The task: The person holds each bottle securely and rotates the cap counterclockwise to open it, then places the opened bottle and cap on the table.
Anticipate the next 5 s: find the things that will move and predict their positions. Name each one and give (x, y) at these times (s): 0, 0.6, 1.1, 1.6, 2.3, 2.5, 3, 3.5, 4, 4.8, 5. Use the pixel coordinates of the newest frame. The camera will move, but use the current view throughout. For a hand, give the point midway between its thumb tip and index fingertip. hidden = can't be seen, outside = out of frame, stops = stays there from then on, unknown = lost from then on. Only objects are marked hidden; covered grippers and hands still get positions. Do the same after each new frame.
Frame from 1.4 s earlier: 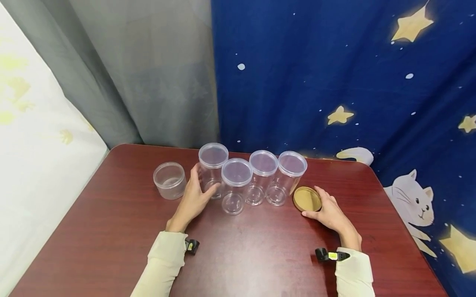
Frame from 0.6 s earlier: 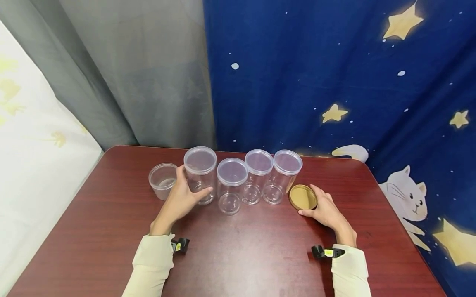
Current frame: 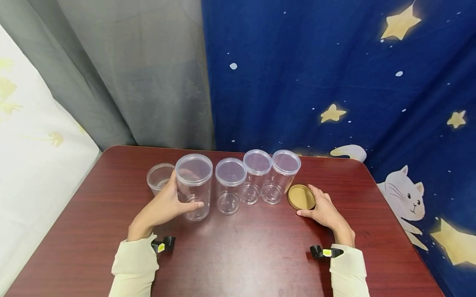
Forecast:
tall clear plastic jar: (196, 192) (205, 210) (218, 216) (228, 220) (234, 217) stops
clear plastic screw lid: (194, 168) (210, 188) (228, 199) (239, 204) (246, 205) stops
left hand: (192, 186) (205, 207) (218, 216) (225, 223) (231, 222) (231, 221) (233, 222) stops
right hand: (299, 198) (301, 196) (308, 182) (280, 188) (247, 206) (244, 207) (240, 210) (239, 212) (239, 212) stops

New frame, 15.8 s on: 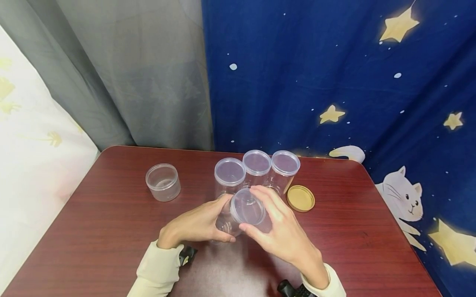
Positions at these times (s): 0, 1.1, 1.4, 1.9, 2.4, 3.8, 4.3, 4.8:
tall clear plastic jar: (235, 216) (221, 211) (209, 210) (195, 195) (191, 186) (187, 179) (185, 177) (183, 177)
clear plastic screw lid: (248, 207) (262, 197) (274, 191) (295, 184) (307, 181) (323, 185) (326, 188) (327, 191)
left hand: (234, 222) (219, 216) (207, 211) (193, 194) (190, 185) (183, 178) (182, 176) (178, 176)
right hand: (240, 209) (255, 198) (269, 192) (289, 183) (302, 177) (318, 180) (321, 184) (322, 187)

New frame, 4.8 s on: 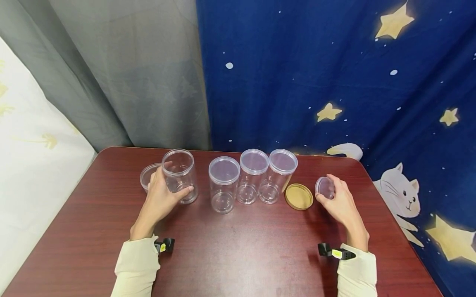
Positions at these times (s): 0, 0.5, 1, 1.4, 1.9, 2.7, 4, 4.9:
clear plastic screw lid: (325, 189) (325, 191) (325, 192) (324, 193) (325, 192) (328, 192) (325, 195) (323, 199)
left hand: (176, 177) (171, 175) (168, 164) (191, 169) (199, 171) (215, 181) stops
right hand: (320, 186) (320, 187) (319, 189) (319, 190) (318, 188) (322, 190) (323, 195) (322, 200)

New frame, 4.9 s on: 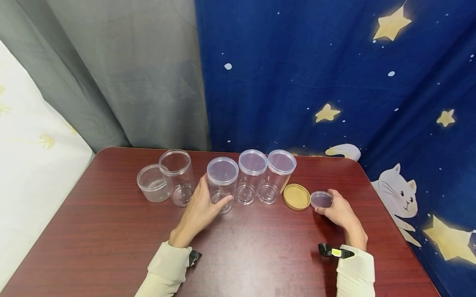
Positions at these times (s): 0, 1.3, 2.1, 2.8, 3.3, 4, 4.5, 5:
tall clear plastic jar: (222, 188) (223, 189) (230, 191) (238, 198) (242, 201) stops
clear plastic screw lid: (222, 170) (225, 171) (236, 179) (251, 189) (255, 193) (254, 195) stops
left hand: (216, 184) (218, 185) (225, 191) (235, 199) (238, 202) stops
right hand: (320, 200) (317, 194) (299, 173) (259, 189) (247, 195) (245, 197) (248, 195) (249, 199)

